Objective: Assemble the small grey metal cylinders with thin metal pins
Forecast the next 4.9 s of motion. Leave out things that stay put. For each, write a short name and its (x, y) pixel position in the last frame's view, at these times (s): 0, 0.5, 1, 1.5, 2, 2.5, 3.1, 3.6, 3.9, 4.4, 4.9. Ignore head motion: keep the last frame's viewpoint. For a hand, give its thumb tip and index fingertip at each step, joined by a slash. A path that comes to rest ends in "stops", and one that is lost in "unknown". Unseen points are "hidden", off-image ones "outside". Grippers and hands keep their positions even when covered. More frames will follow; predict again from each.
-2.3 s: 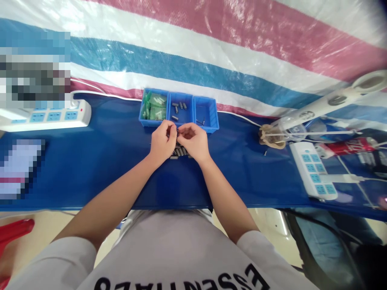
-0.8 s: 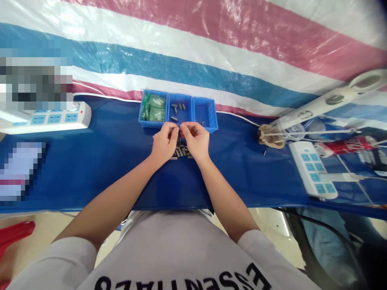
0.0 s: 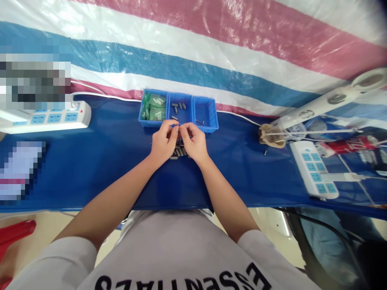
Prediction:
left hand: (179, 128)/(178, 124) (176, 127)/(175, 130) (176, 127)/(175, 130) (178, 128)/(177, 127) (177, 128)/(176, 128) (176, 126)/(174, 133) (177, 128)/(175, 128) stops

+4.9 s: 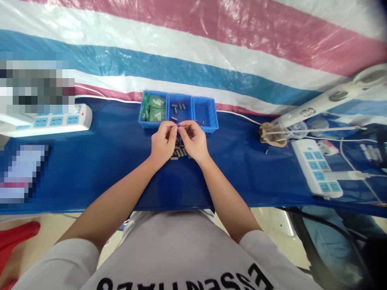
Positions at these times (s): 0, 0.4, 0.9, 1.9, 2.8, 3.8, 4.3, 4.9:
left hand: (177, 128)/(176, 127) (176, 127)/(174, 135) (177, 128)/(176, 130) (175, 126)/(173, 132) (176, 129)/(176, 129) (175, 128)/(175, 127) (173, 126)/(172, 131) (173, 127)/(172, 136)
right hand: (180, 127)/(179, 126) (178, 130)/(177, 129) (180, 128)/(178, 133) (179, 130)/(175, 131) (180, 127)/(179, 127) (181, 126)/(178, 139) (180, 127)/(178, 132) (181, 125)/(179, 140)

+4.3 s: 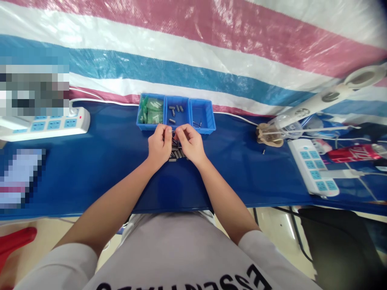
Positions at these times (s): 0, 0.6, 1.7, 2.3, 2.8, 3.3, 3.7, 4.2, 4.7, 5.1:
thin metal pin: (174, 131) (175, 133) (190, 130) (196, 118) stops
left hand: (170, 128)/(170, 133) (170, 129)/(170, 138) (172, 130)/(173, 134) (172, 131)/(173, 134) (172, 131)/(174, 134) (172, 130)/(173, 134) (176, 133)/(177, 133) (180, 136)/(181, 137) (176, 132)/(175, 133) (173, 130)/(173, 130)
right hand: (178, 129)/(176, 134) (179, 127)/(177, 142) (192, 121)/(192, 121) (184, 134)/(181, 132) (183, 139)/(178, 136) (180, 138)/(174, 133) (182, 134)/(179, 129) (187, 128)/(188, 127) (181, 127)/(182, 127) (180, 126)/(181, 128)

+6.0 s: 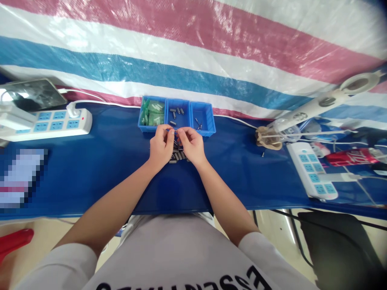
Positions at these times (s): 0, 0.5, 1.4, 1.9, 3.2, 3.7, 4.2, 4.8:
left hand: (173, 132)/(172, 129) (175, 132)/(173, 136) (175, 132)/(174, 137) (176, 134)/(174, 135) (176, 134)/(174, 139) stops
right hand: (179, 130)/(177, 133) (182, 128)/(178, 138) (183, 127)/(181, 141) stops

